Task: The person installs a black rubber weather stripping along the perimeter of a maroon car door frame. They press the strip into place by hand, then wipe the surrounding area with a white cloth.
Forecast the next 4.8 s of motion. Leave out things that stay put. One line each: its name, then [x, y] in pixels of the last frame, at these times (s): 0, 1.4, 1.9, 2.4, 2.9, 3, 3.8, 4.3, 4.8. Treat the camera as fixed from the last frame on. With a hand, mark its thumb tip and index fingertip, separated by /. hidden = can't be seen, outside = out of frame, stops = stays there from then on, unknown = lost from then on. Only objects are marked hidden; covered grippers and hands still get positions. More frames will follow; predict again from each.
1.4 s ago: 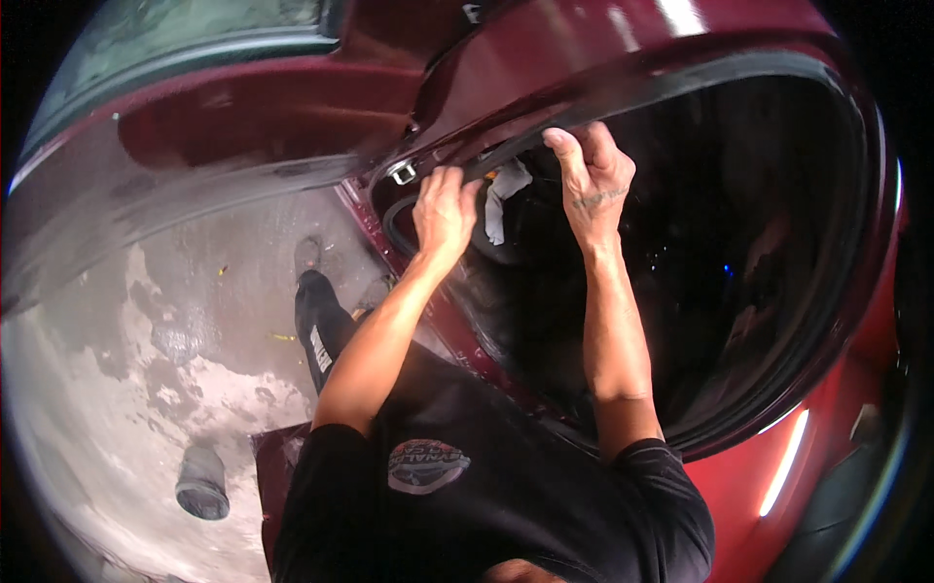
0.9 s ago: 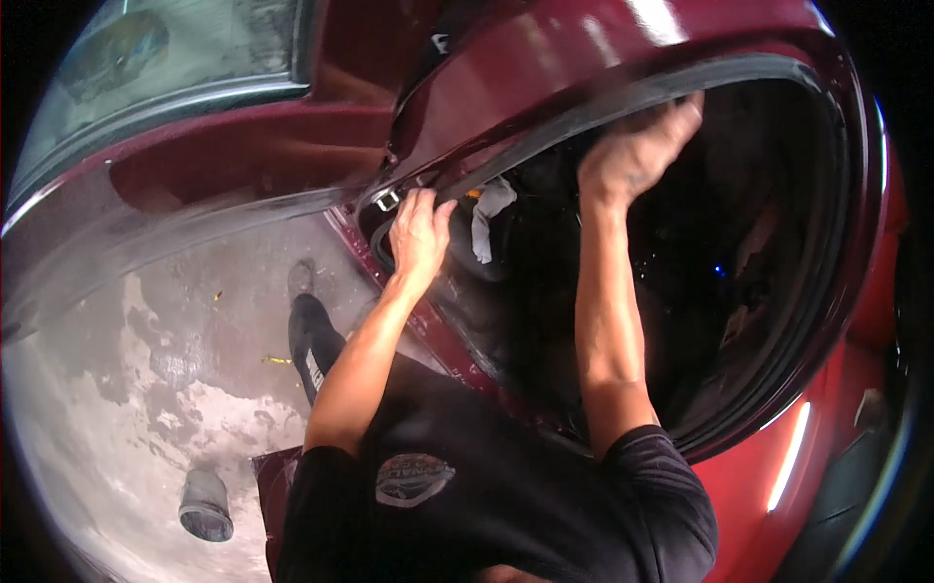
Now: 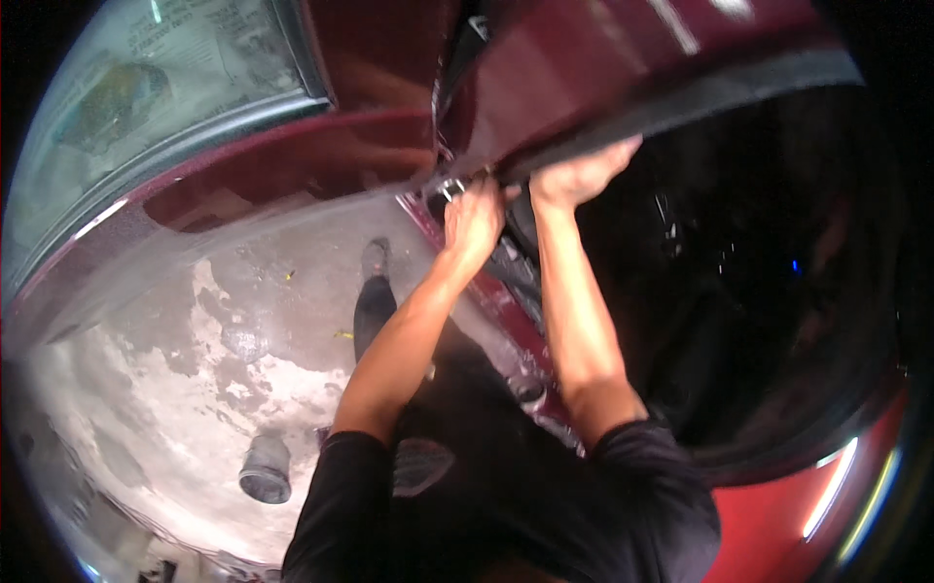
black rubber weather strip: [543, 157] [477, 183] [472, 196] [477, 208] [477, 204] [479, 203] [475, 219] [487, 229] [493, 256]
left hand: [508, 190]/[491, 193] [506, 162]/[540, 147] [491, 165]/[514, 149] [491, 195]/[491, 179] [541, 174]/[560, 149] [542, 182]/[560, 154] [490, 204]/[484, 186] [496, 166]/[511, 165] [510, 178]/[508, 169]
right hand: [624, 129]/[622, 89] [458, 212]/[469, 199] [468, 216]/[474, 208] [476, 213]/[479, 209] [477, 211]/[480, 206] [482, 209]/[486, 208] [480, 244]/[481, 229] [509, 232]/[518, 225] [486, 204]/[501, 198]

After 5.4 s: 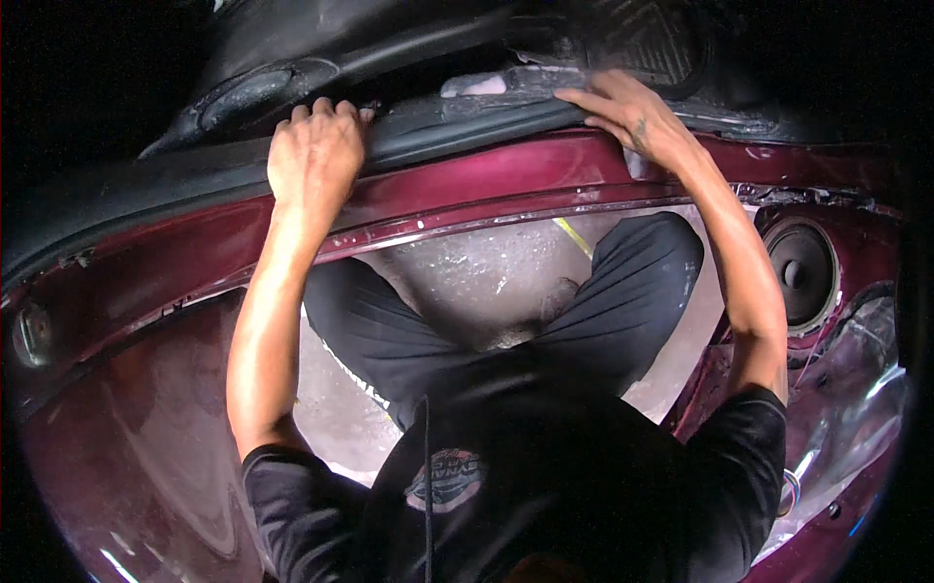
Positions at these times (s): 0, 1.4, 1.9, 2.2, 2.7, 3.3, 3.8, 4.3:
black rubber weather strip: [445, 137] [508, 131] [557, 124] [579, 123] [607, 123] [660, 127] [731, 134] [743, 133]
left hand: [366, 114]/[338, 122] [451, 93]/[428, 103] [467, 101]/[437, 100] [486, 101]/[462, 93] [485, 98]/[465, 99] [569, 121]/[568, 95] [688, 141]/[710, 122] [706, 135]/[721, 114]
right hand: [593, 123]/[564, 93] [569, 80]/[569, 68] [635, 79]/[641, 60] [682, 64]/[691, 43] [729, 34]/[739, 28] [808, 130]/[821, 124] [800, 146]/[807, 143] [798, 135]/[820, 145]

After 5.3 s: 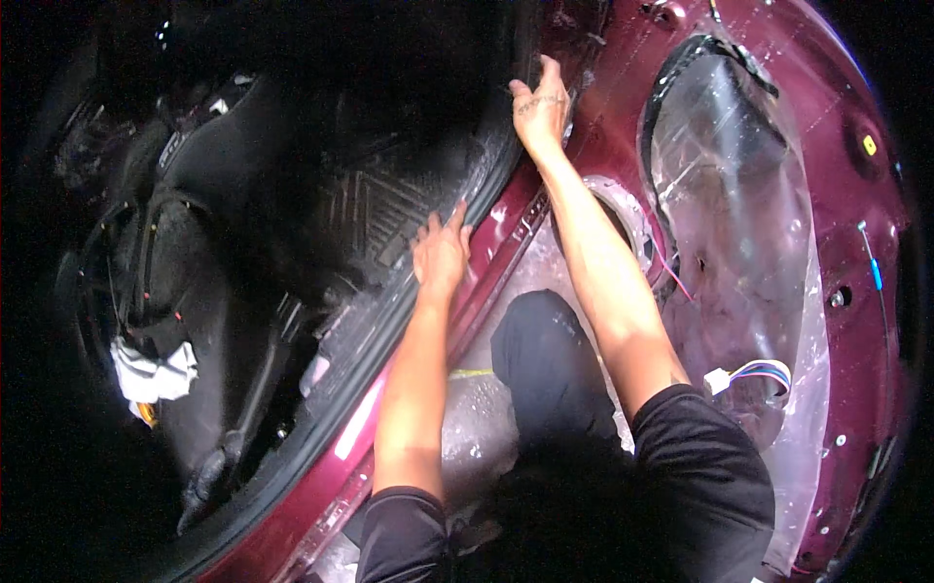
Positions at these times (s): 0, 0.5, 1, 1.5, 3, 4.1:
black rubber weather strip: [489, 182] [493, 186] [496, 188] [491, 188] [501, 172] [477, 214]
left hand: [468, 229]/[461, 203] [471, 227]/[458, 204] [473, 227]/[458, 205] [472, 226]/[457, 204] [501, 192]/[479, 161] [515, 304]/[529, 289]
right hand: [522, 82]/[546, 60] [533, 94]/[551, 75] [542, 96]/[562, 81] [536, 94]/[560, 77] [521, 146]/[531, 126] [514, 186]/[519, 178]

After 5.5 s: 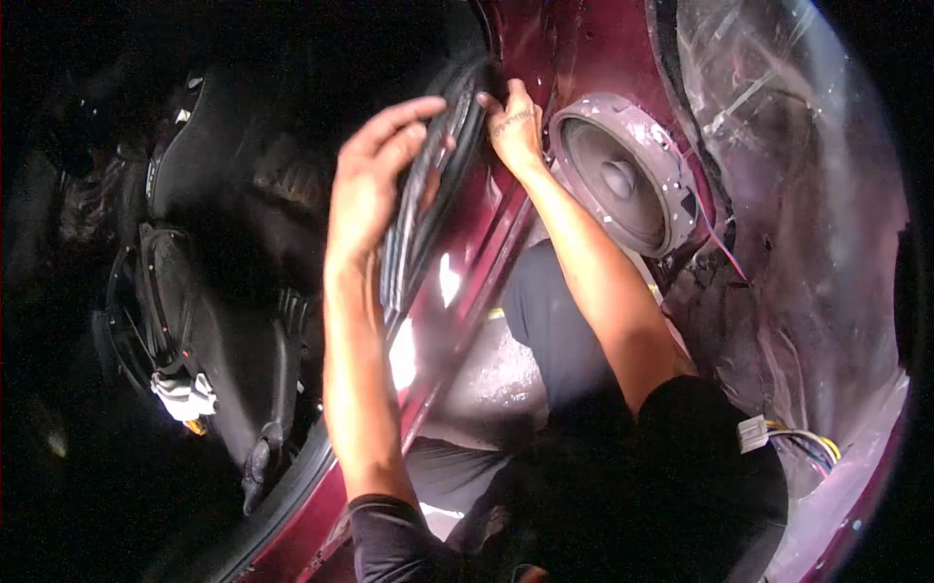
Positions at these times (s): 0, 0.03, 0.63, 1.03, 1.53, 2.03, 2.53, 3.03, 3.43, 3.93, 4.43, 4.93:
black rubber weather strip: [455, 168] [454, 167] [453, 175] [450, 158] [458, 160] [426, 202] [462, 144] [467, 146] [468, 138] [475, 126] [467, 128] [473, 120]
left hand: [424, 134]/[438, 114] [417, 125]/[430, 104] [523, 222]/[533, 202] [508, 175]/[517, 153] [432, 91]/[444, 70] [377, 85]/[412, 58] [412, 17]/outside outside outside [451, 129]/[432, 114] [447, 185]/[425, 169] [442, 182]/[431, 170]
right hand: [485, 94]/[505, 94] [481, 97]/[502, 95] [488, 99]/[497, 109] [492, 88]/[499, 108] [489, 88]/[503, 96] [419, 131]/[415, 113] [501, 66]/[511, 59] [490, 48]/[506, 40] [482, 31]/[503, 26] [476, 3]/outside outside outside

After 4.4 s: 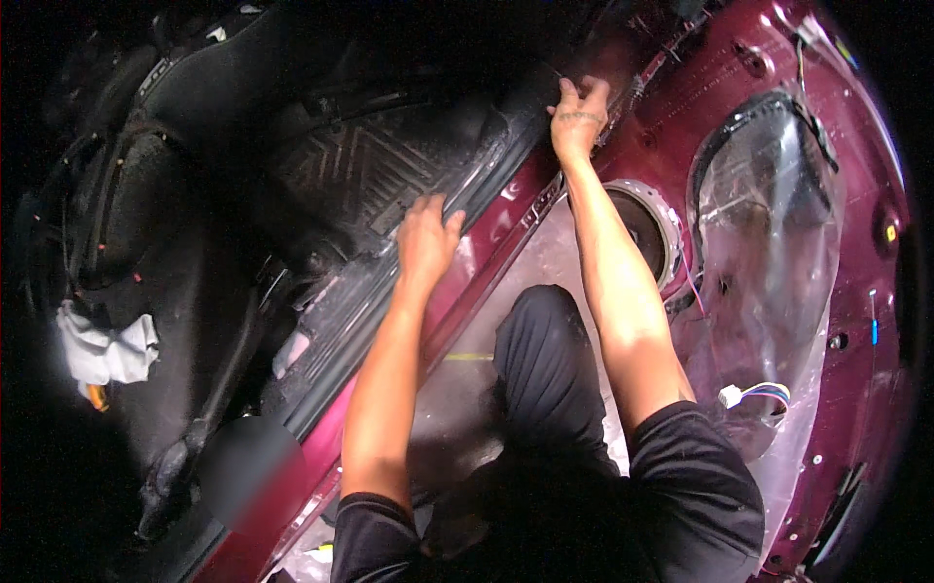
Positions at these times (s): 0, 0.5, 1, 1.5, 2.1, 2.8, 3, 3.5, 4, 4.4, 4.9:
black rubber weather strip: [496, 172] [502, 167] [500, 164] [504, 153] [514, 138] [532, 130] [521, 145] [522, 145] [521, 143] [544, 119] [558, 116]
left hand: [458, 213]/[438, 194] [453, 209]/[443, 196] [450, 207]/[445, 194] [445, 197]/[439, 188] [441, 201]/[436, 192] [443, 216]/[429, 207] [442, 214]/[427, 207] [440, 214]/[426, 209] [439, 216]/[424, 209] [431, 214]/[418, 210] [431, 226]/[422, 216]
right hand: [563, 81]/[581, 84] [569, 77]/[592, 85] [579, 42]/[604, 56] [600, 8]/[617, 28] outside/[630, 5] outside outside outside outside outside outside

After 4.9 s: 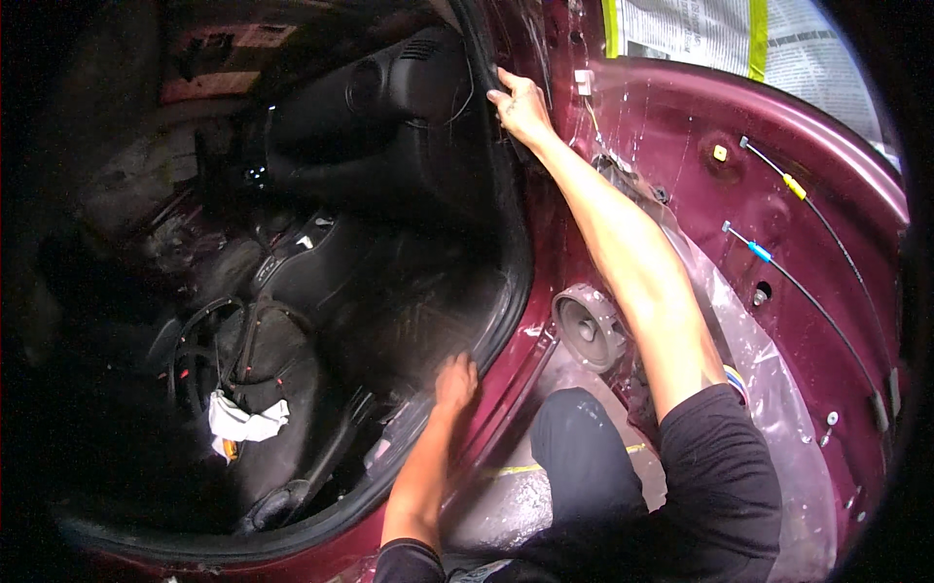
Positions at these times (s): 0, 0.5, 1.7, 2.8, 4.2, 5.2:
black rubber weather strip: [517, 262] [518, 254] [526, 246] [516, 229] outside [344, 3]
left hand: [473, 362]/[468, 357] [493, 217]/[479, 202] [497, 126]/[488, 137] [502, 130]/[492, 138] outside outside
right hand: [493, 90]/[500, 64] [484, 89]/[500, 65] [466, 45]/[459, 27] [494, 52]/[514, 22] [479, 25]/[482, 10] [475, 42]/[486, 31]

